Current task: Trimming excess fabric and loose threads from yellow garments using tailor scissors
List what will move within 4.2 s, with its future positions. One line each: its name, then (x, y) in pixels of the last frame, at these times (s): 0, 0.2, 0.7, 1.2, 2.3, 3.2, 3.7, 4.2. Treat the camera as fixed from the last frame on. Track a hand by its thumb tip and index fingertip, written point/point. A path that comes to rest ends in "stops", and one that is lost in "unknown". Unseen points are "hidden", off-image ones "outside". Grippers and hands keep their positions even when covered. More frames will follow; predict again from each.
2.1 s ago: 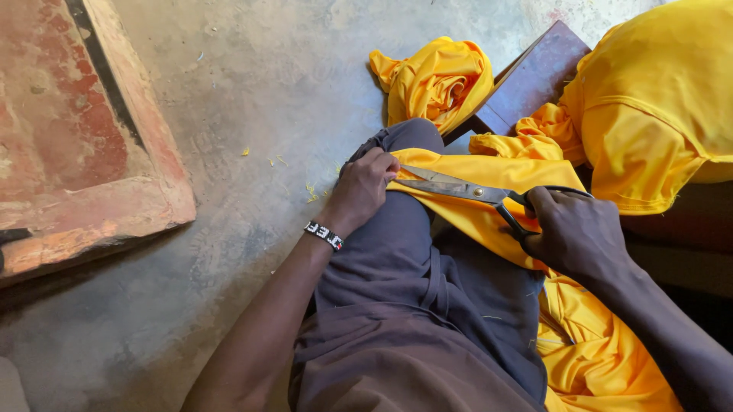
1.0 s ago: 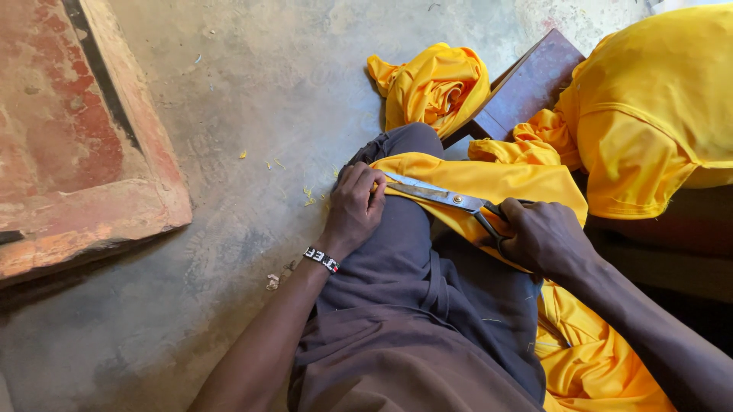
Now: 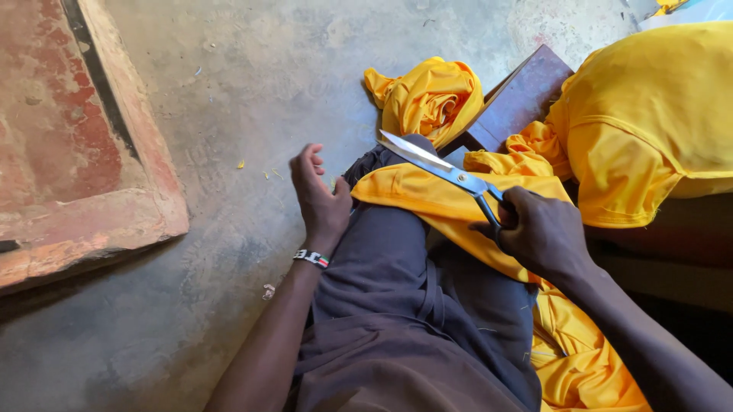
black-handled tailor scissors: (465, 181) (424, 158) (564, 104) (732, 261) (698, 277) (547, 244) (544, 288) (532, 297)
yellow shirt with blue logo: (470, 204) (506, 187) (502, 199) (592, 193) (522, 217) (479, 205) stops
left hand: (342, 186)/(331, 154) (380, 200)/(384, 180) (429, 160)/(442, 144) (550, 85)/(593, 55) (437, 145)/(442, 137) (503, 270)/(493, 268) (505, 266)/(494, 251) (499, 272)/(488, 245)
right hand: (482, 226)/(506, 214) (439, 211)/(458, 192) (547, 170)/(564, 160) (687, 299)/(705, 305) (656, 311)/(657, 313) (518, 285)/(535, 292) (527, 341)/(567, 347) (515, 352)/(561, 353)

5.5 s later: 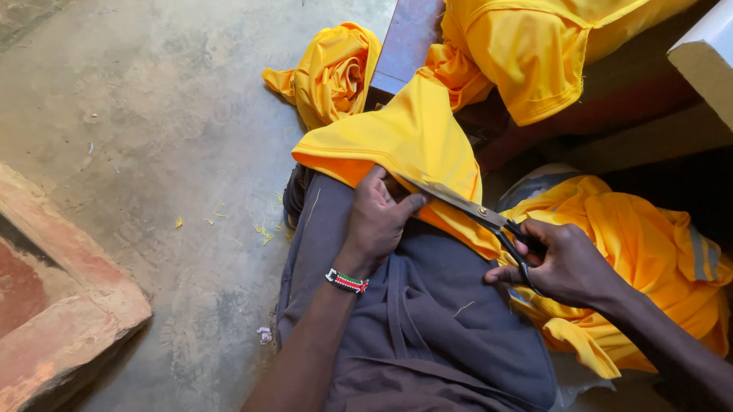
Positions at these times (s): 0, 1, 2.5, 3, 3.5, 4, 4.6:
black-handled tailor scissors: (484, 214) (462, 201) (451, 193) (444, 189) (443, 186) (435, 185) (449, 194)
left hand: (430, 194)/(418, 167) (425, 196)/(403, 170) (408, 185)/(385, 168) (388, 178)/(371, 150) (382, 170)/(371, 149) (391, 176)/(370, 154) (410, 186)/(382, 144)
right hand: (488, 279)/(536, 258) (471, 263)/(519, 241) (459, 260)/(509, 231) (456, 257)/(497, 228) (456, 242)/(490, 224) (451, 248)/(485, 222) (458, 264)/(505, 231)

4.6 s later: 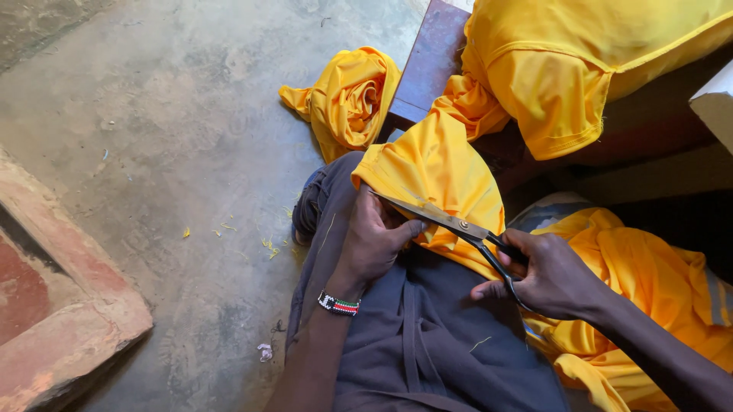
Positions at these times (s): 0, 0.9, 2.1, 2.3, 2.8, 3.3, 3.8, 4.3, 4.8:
left hand: (426, 220)/(400, 175) (426, 218)/(397, 182) (424, 218)/(394, 180) (427, 212)/(400, 183) (412, 210)/(388, 185) (421, 219)/(395, 190) (422, 220)/(395, 187) (426, 220)/(399, 194) (404, 206)/(395, 179)
right hand: (471, 299)/(519, 269) (468, 286)/(503, 265) (466, 293)/(512, 266) (474, 283)/(508, 267) (482, 301)/(536, 271) (473, 298)/(524, 270) (479, 293)/(525, 272) (473, 288)/(523, 264) (480, 293)/(533, 269)

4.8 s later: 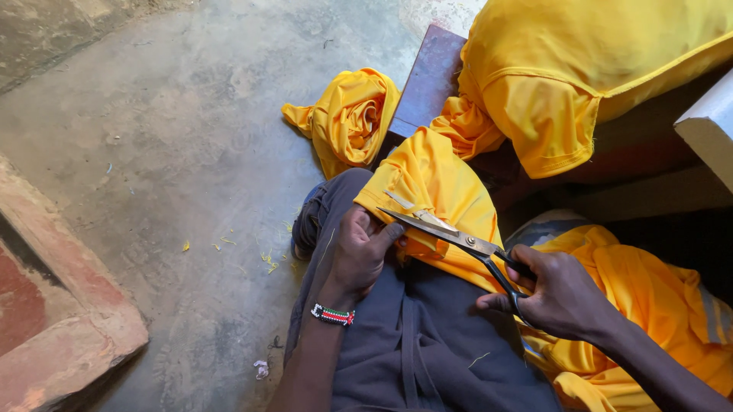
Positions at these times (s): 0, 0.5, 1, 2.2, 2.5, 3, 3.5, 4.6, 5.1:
black-handled tailor scissors: (471, 241) (466, 237) (458, 238) (460, 164) (477, 161) (593, 147) (418, 158) (442, 153) (609, 164)
yellow shirt with blue logo: (433, 189) (432, 190) (430, 190) (439, 201) (454, 199) (495, 175) (420, 182) (391, 190) (496, 213)
left hand: (403, 222)/(394, 196) (411, 230)/(393, 210) (408, 229)/(398, 207) (478, 268)/(486, 254) (434, 232)/(420, 198) (369, 118)/(382, 101) (363, 193)/(374, 187) (345, 173)/(340, 190) (414, 156)/(444, 155)
right hand: (477, 308)/(529, 284) (476, 301)/(524, 276) (468, 304)/(524, 276) (462, 221)/(481, 214) (473, 213)/(491, 206) (574, 206)/(602, 202) (425, 207)/(437, 195) (457, 202)/(465, 187) (585, 219)/(607, 216)

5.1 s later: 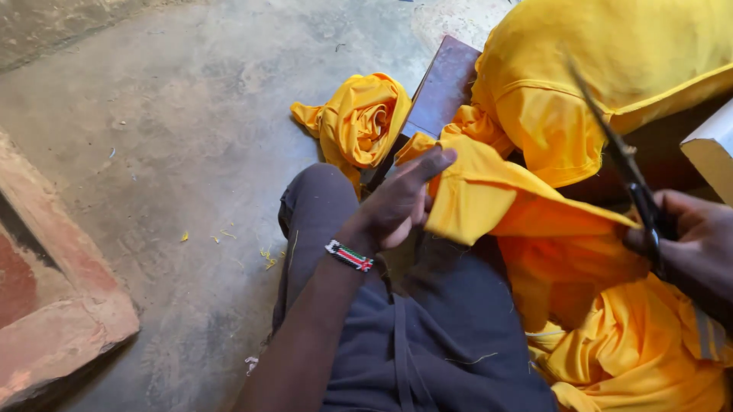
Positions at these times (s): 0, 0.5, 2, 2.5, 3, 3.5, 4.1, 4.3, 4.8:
black-handled tailor scissors: (632, 177) (381, 179) (382, 178) (405, 187) (465, 213) (455, 227) (447, 220) (460, 224) (456, 233)
yellow shirt with blue logo: (521, 217) (444, 200) (451, 209) (417, 234) (423, 242) (433, 250) (429, 246) (428, 249) (432, 256)
left hand: (449, 155)/(475, 157) (361, 237)/(364, 214) (366, 227)/(369, 228) (365, 232)/(367, 228) (357, 230)/(357, 230) (350, 232)/(355, 236) (338, 253)/(350, 239) (355, 252)/(355, 245) (348, 241)/(348, 248)
right hand: (606, 229)/(627, 228) (386, 225)/(406, 217) (382, 223)/(406, 221) (425, 235)/(442, 217) (504, 256)/(529, 243) (509, 263)/(521, 243) (497, 258)/(508, 242) (505, 260)/(528, 248) (508, 260)/(521, 249)

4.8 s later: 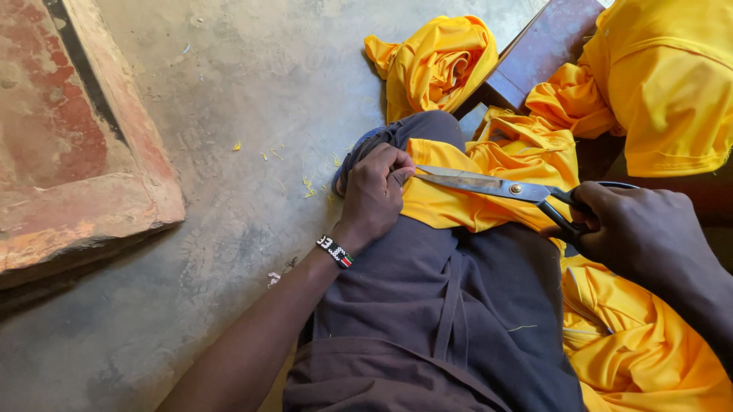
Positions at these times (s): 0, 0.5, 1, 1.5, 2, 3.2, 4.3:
black-handled tailor scissors: (520, 190) (524, 192) (502, 192) (453, 155) (457, 148) (464, 106) (511, 182)
yellow shirt with blue logo: (493, 200) (493, 200) (489, 173) (500, 161) (505, 151) (522, 155) (500, 162)
left hand: (407, 166)/(406, 172) (402, 161)/(406, 168) (404, 160)/(404, 169) (329, 142)/(327, 161) (423, 187)/(409, 184) (443, 168)/(451, 147) (406, 135)/(409, 140)
right hand: (571, 229)/(590, 221) (545, 248)/(598, 232) (543, 237)/(579, 218) (462, 202)/(486, 202) (437, 192)/(464, 194) (451, 166)/(460, 159) (543, 233)/(576, 225)

